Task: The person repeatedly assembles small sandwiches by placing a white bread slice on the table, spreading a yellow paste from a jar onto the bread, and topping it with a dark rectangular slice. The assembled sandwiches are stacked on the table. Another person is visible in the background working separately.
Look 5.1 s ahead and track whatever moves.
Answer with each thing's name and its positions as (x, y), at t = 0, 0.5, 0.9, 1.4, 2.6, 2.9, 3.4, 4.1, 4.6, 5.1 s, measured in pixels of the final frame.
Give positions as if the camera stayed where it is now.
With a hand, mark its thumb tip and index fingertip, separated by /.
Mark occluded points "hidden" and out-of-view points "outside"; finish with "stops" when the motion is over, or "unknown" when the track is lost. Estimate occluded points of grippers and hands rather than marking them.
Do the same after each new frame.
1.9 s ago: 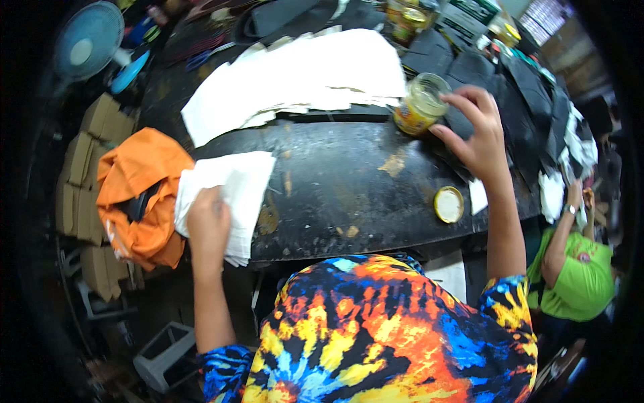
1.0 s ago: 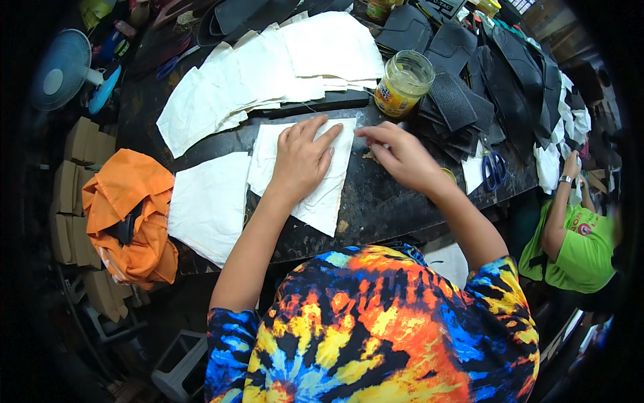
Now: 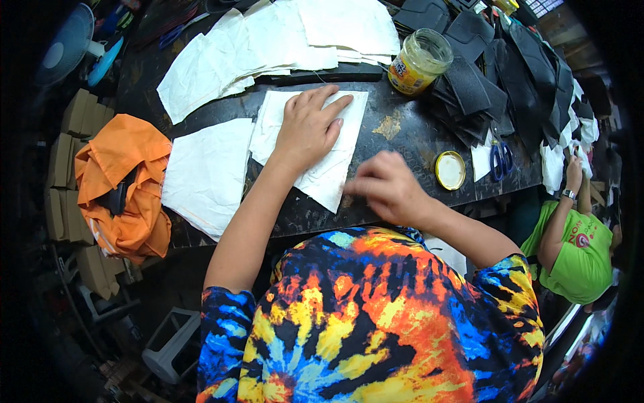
white fabric piece: (314, 145) (314, 145) (314, 145) (311, 143) (336, 20) stops
white fabric piece: (208, 175) (208, 175) (208, 175) (208, 175) (317, 145) stops
left hand: (336, 122)/(349, 98) (334, 122)/(339, 93) (335, 123)/(337, 91) (285, 112)/(272, 96) (331, 105)/(337, 97) (336, 113)/(344, 97) (338, 111)/(347, 93) (336, 109)/(346, 92) (336, 111)/(342, 89) (306, 108)/(299, 81)
right hand: (363, 194)/(340, 185) (374, 156)/(349, 138) (380, 121)/(363, 99) (381, 139)/(359, 120) (412, 86)/(429, 53) (442, 95)/(448, 74) (375, 125)/(359, 111) (352, 214)/(330, 203) (377, 128)/(355, 109) (372, 146)/(352, 129)

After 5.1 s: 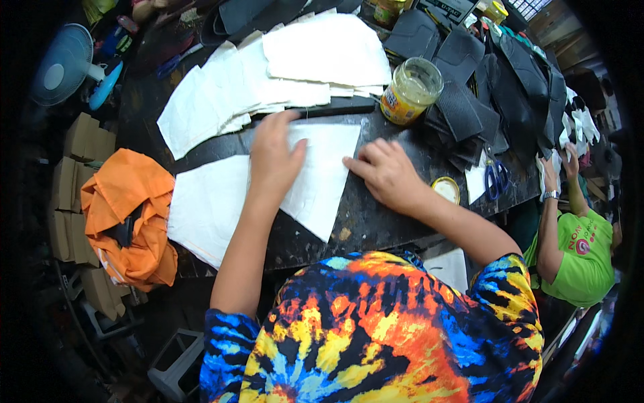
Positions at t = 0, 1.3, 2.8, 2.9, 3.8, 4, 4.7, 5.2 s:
white fabric piece: (312, 173) (286, 68) stops
white fabric piece: (208, 207) (223, 213) (311, 173) stops
stack of white fabric pieces: (208, 210) (221, 218) (307, 180) (306, 181) (311, 181) stops
left hand: (303, 142)/(294, 116) (202, 200)/(179, 174) (317, 138)/(325, 126) (324, 141)/(332, 128) (329, 140)/(341, 128) (329, 141)/(340, 127) (324, 143)/(335, 120) (303, 144)/(295, 119)
right hand: (367, 175)/(348, 160) (382, 184)/(373, 151) (374, 141)/(362, 132) (372, 138)/(359, 129) (345, 238)/(328, 234) (351, 212)/(333, 196) (361, 211)/(332, 199) (379, 144)/(362, 125)

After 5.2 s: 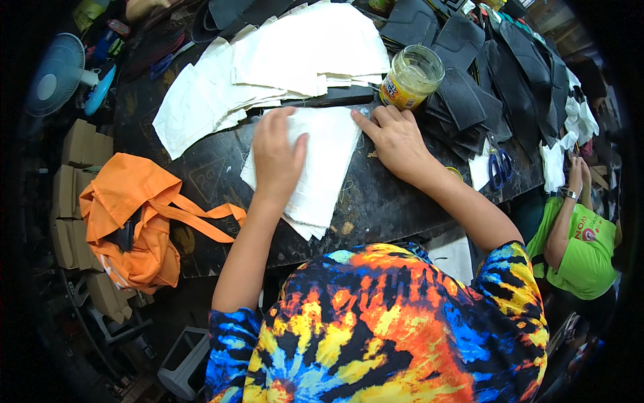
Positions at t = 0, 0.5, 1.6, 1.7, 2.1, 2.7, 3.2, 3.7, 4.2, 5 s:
white fabric piece: (312, 163) (312, 167) (254, 63) (259, 69) (265, 65) stops
left hand: (299, 135)/(290, 110) (274, 137)/(262, 125) (209, 42)/(205, 39) (213, 50)/(206, 42) (299, 110)/(307, 102) (330, 136)/(341, 118) (333, 133)/(345, 116) (331, 132)/(342, 115) (326, 132)/(335, 107) (275, 134)/(262, 114)
right hand: (378, 132)/(360, 113) (386, 145)/(377, 109) (395, 156)/(406, 100) (405, 152)/(423, 89) (406, 117)/(421, 77) (378, 133)/(366, 123) (368, 160)/(351, 151) (360, 215)/(338, 206) (373, 156)/(348, 140) (379, 143)/(360, 108)

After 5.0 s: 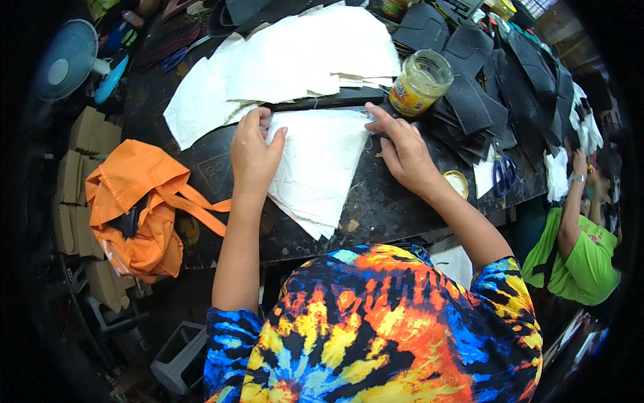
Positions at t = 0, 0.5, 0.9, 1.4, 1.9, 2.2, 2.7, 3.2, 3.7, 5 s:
white fabric piece: (317, 163) (313, 161) (249, 57) (259, 69) stops
left hand: (283, 132)/(272, 111) (279, 130)/(273, 126) (203, 44)/(197, 43) (264, 86)/(263, 70) (331, 140)/(342, 124) (330, 140)/(347, 122) (330, 139)/(347, 121) (329, 139)/(344, 121) (329, 134)/(341, 117) (328, 137)/(340, 118)
right hand: (385, 145)/(369, 110) (386, 147)/(372, 107) (382, 152)/(372, 110) (412, 116)/(428, 74) (422, 136)/(419, 117) (374, 132)/(360, 121) (355, 210)/(335, 201) (357, 225)/(337, 211) (406, 99)/(427, 71) (366, 200)/(341, 188)

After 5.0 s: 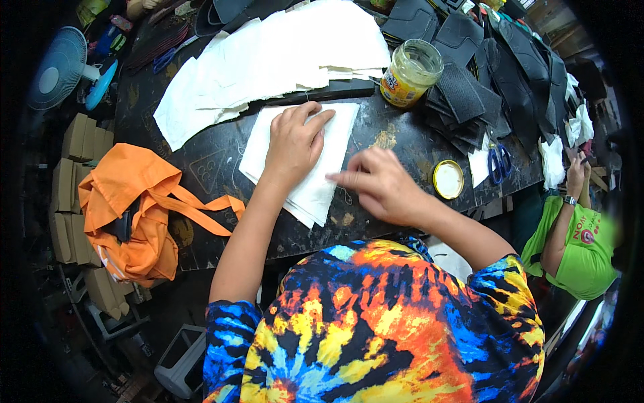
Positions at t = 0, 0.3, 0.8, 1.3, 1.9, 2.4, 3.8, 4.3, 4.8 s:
white fabric piece: (307, 158) (307, 158) (305, 159) (309, 148) (231, 65) (224, 78) stops
white fabric piece: hidden hidden hidden hidden (292, 141) (292, 141) (310, 158) (313, 144) (312, 147)
left hand: (318, 132)/(330, 113) (317, 133)/(325, 112) (264, 139)/(255, 131) (275, 152)/(279, 140) (169, 60)/(180, 42) (237, 110)/(231, 118) (267, 129)/(261, 128) (275, 121)/(276, 116) (293, 132)/(280, 120)
right hand: (360, 194)/(334, 183) (370, 129)/(349, 110) (375, 146)/(355, 135) (381, 130)/(376, 87) (370, 106)/(353, 69) (435, 99)/(439, 60) (376, 134)/(361, 120) (367, 152)/(348, 139) (354, 187)/(331, 171)

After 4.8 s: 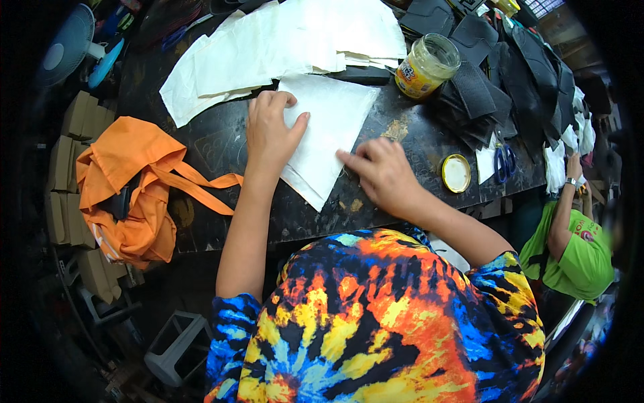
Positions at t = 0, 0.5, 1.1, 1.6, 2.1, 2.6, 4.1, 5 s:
white fabric piece: (322, 131) (322, 131) (322, 131) (318, 138) (218, 57) (237, 56) hidden hidden
left hand: (303, 115)/(291, 103) (303, 116)/(292, 101) (301, 120)/(290, 102) (307, 149)/(321, 138) (186, 58)/(182, 30) (233, 81)/(230, 67) (321, 124)/(339, 101) (321, 127)/(333, 99)
right hand: (362, 175)/(340, 156) (363, 180)/(336, 165) (389, 122)/(365, 99) (395, 99)/(388, 56) (360, 110)/(349, 72) (420, 91)/(440, 57) (345, 209)/(322, 202) (371, 141)/(351, 127)

